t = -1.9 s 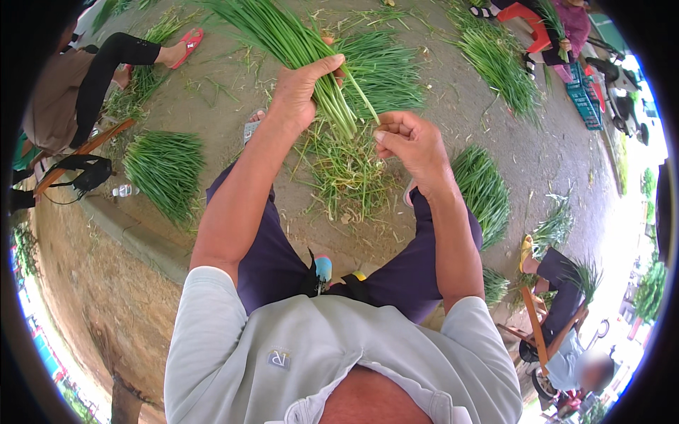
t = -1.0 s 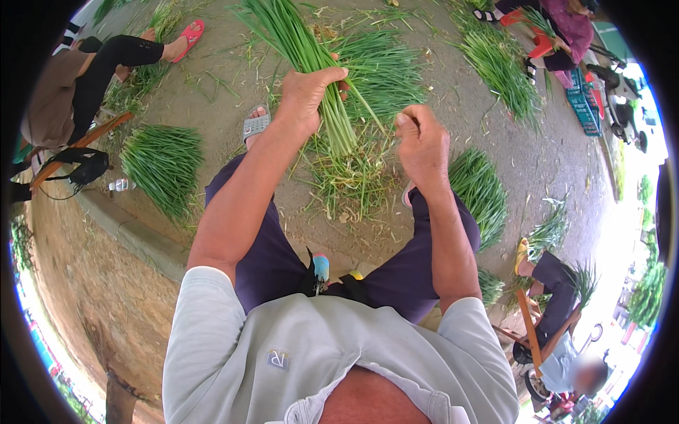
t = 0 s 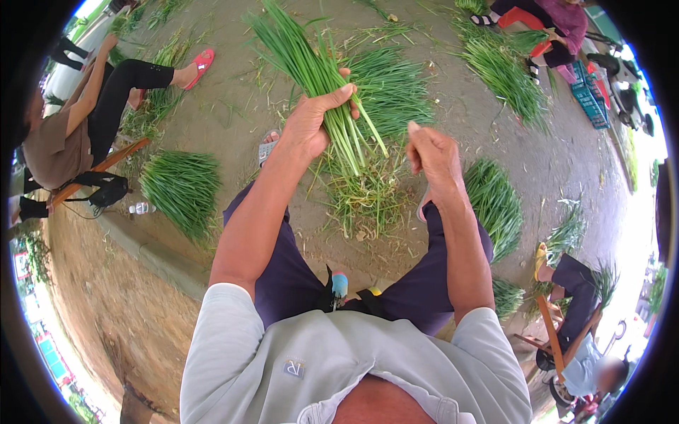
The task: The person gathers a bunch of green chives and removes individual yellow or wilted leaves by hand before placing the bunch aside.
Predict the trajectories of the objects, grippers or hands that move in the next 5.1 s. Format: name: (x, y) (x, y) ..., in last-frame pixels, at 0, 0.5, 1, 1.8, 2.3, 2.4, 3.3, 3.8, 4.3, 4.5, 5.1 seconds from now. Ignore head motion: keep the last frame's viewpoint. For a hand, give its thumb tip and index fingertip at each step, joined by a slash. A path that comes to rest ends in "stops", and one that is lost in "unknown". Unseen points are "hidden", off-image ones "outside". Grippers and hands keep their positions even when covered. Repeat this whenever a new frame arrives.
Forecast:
bunch of green chives: (318, 81) (329, 89) (344, 98) (347, 98) (347, 97) (348, 96) (324, 87) (318, 87) (305, 87) (317, 94) (333, 103)
long single chive stalk: (354, 98) (387, 95) (392, 96) (376, 106) (376, 107) (376, 107) (353, 94) (350, 98) (337, 96) (348, 100) (359, 109)
left hand: (351, 88)/(348, 74) (363, 101)/(355, 91) (375, 105)/(375, 107) (381, 114)/(373, 108) (380, 114)/(371, 106) (378, 114)/(370, 103) (354, 93)/(350, 88) (350, 95)/(342, 91) (339, 94)/(328, 88) (354, 101)/(344, 99) (369, 117)/(365, 110)
right hand: (411, 127)/(408, 149) (401, 133)/(393, 141) (403, 131)/(389, 140) (392, 133)/(385, 137) (389, 137)/(380, 139) (391, 136)/(381, 140) (385, 150)/(379, 161) (391, 146)/(390, 158) (376, 150)/(376, 154) (376, 149)/(375, 150) (381, 147)/(376, 150)

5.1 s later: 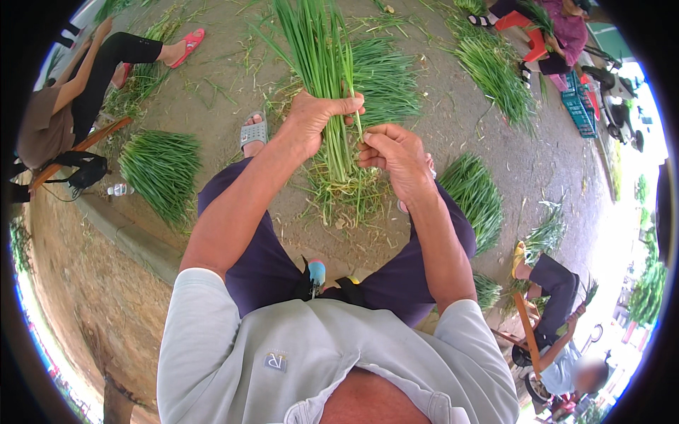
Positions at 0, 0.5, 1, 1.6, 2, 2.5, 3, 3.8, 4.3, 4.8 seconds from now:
bunch of green chives: (325, 85) (318, 83) (319, 84) (324, 83) (326, 84) (337, 91) (324, 84) (327, 84) (332, 76) (345, 79)
long single chive stalk: (351, 93) (346, 90) (345, 90) (350, 90) (350, 90) (362, 104) (348, 98) (353, 92) (364, 97) (378, 98)
left hand: (361, 102)/(357, 94) (358, 98)/(352, 91) (356, 97)/(351, 89) (358, 98)/(354, 87) (357, 93)/(354, 88) (362, 105)/(361, 99) (348, 98)/(346, 94) (345, 93)/(345, 91) (360, 93)/(356, 90) (372, 102)/(367, 97)
right hand: (370, 133)/(364, 136) (370, 136)/(363, 136) (370, 135)/(361, 138) (372, 134)/(363, 138) (368, 139)/(365, 148) (359, 136)/(357, 149) (363, 125)/(357, 136) (355, 124)/(360, 137) (381, 127)/(371, 140) (385, 121)/(377, 132)

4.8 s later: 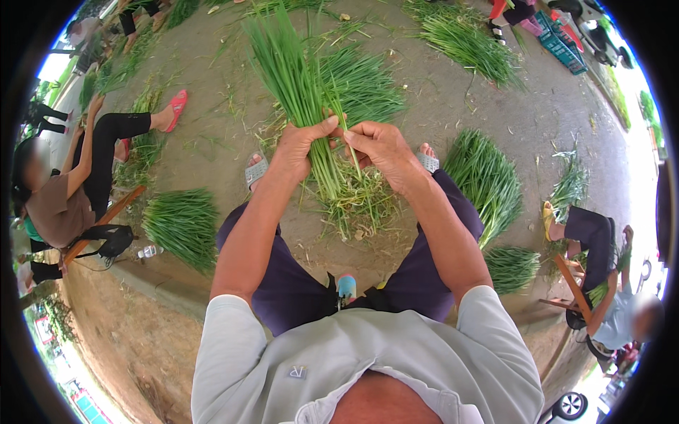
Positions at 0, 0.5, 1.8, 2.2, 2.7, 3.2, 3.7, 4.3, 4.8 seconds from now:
bunch of green chives: (303, 106) (295, 122) (310, 118) (308, 123) (307, 119) (319, 131) (309, 128) (255, 124) (296, 121)
long single chive stalk: (337, 112) (483, 84) hidden hidden hidden hidden hidden hidden hidden
short single chive stalk: hidden hidden hidden hidden hidden (346, 138) (357, 126) (409, 86) (355, 112)
left hand: (333, 118)/(329, 114) (312, 108)/(315, 112) (332, 117)/(336, 114) (326, 117)/(329, 111) (332, 123)/(330, 110) (343, 146)/(349, 127) (327, 137)/(331, 127) (272, 105)/(271, 115) (320, 109)/(318, 109)
right hand: (348, 132)/(347, 144) (484, 109)/(480, 117) (338, 151)/(350, 153) (338, 143)/(343, 153) (338, 154)/(344, 154) (359, 137)/(364, 142) (387, 119)/(391, 120) (416, 94)/(411, 94) (362, 120)/(356, 115)

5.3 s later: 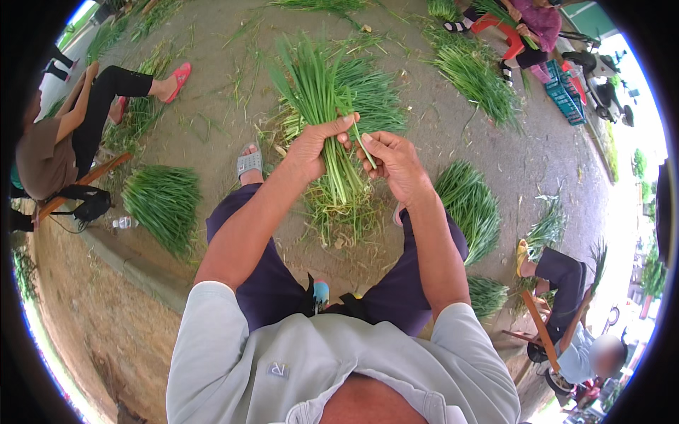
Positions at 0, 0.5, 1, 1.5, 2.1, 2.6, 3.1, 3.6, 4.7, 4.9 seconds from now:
bunch of green chives: (323, 119) (313, 115) (323, 116) (323, 117) (297, 106) (307, 116) (302, 124) (304, 128) (311, 126) (313, 126)
short single chive stalk: (353, 127) (345, 124) (356, 135) (360, 141) (337, 123) (344, 137) (493, 120) (439, 216) hidden hidden
left hand: (349, 118)/(353, 119) (339, 110)/(341, 110) (353, 120)/(353, 123) (350, 121)/(352, 124) (324, 103)/(320, 105) (330, 112)/(325, 114) (323, 112)/(318, 115) (320, 123)/(316, 129) (319, 129)/(321, 131) (319, 130)/(324, 132)
right hand: (367, 137)/(361, 146) (363, 141)/(355, 146) (361, 143)/(353, 151) (362, 144)/(357, 152) (356, 155)/(356, 166) (349, 142)/(344, 156) (487, 132)/(478, 136) (429, 224)/(427, 231) (420, 219)/(419, 223) (413, 219)/(413, 220)

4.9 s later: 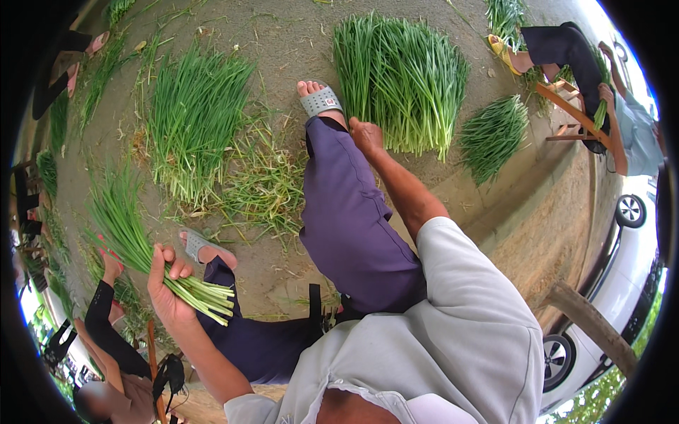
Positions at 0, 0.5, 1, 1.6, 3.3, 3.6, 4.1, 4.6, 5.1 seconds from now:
bunch of green chives: (147, 260) (149, 261) (148, 259) (149, 257) (147, 254) (141, 251) (147, 270) (140, 269) (101, 159)
left hand: (154, 252)/(158, 245) (155, 253)/(159, 247) (154, 252)/(159, 247) (155, 250)/(159, 244) (138, 239)/(148, 226) (130, 244)/(145, 218) (105, 253)/(112, 229) (98, 280)/(99, 271) (108, 268)/(113, 262)
right hand: (354, 128)/(357, 128) (364, 121)/(368, 126) (370, 138)/(373, 139) (352, 120)/(351, 117) (258, 135)/(262, 130) (181, 288)/(193, 251) (189, 301)/(194, 287) (191, 320)/(195, 303) (138, 229)/(147, 192)

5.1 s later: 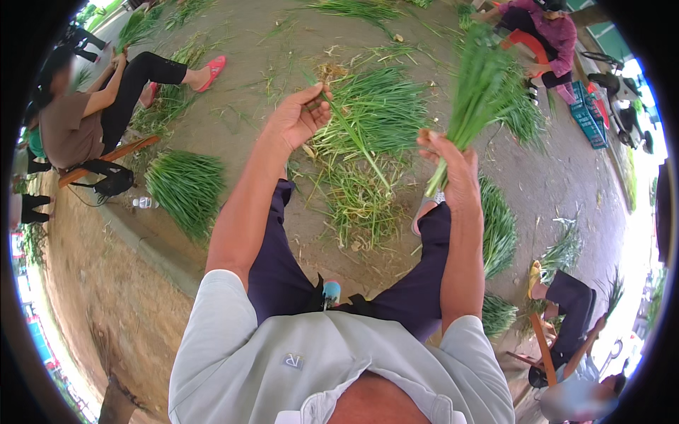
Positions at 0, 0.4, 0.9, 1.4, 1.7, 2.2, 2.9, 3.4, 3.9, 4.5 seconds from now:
bunch of green chives: (469, 111) (401, 131) (435, 119) (363, 119) (353, 125) (339, 120) (347, 122) (355, 136) (368, 153) (352, 144)
single chive stalk: hidden hidden hidden hidden hidden (407, 107) (376, 117) (377, 148) (396, 164) (374, 155)
left hand: (317, 84)/(323, 90) (344, 98)/(347, 106) (380, 141)/(377, 145) (396, 134)/(393, 137) (374, 129)/(378, 132) (367, 122)/(364, 125) (374, 135)/(372, 134) (377, 149)/(376, 143) (382, 176)/(381, 169) (374, 151)/(371, 149)
right hand: (435, 135)/(433, 131) (391, 153)/(388, 158) (411, 140)/(411, 148) (376, 160)/(389, 143) (373, 158)/(382, 137) (420, 132)/(416, 122) (376, 145)/(376, 139) (387, 138)/(377, 144) (435, 122)/(426, 125) (406, 142)/(399, 156)

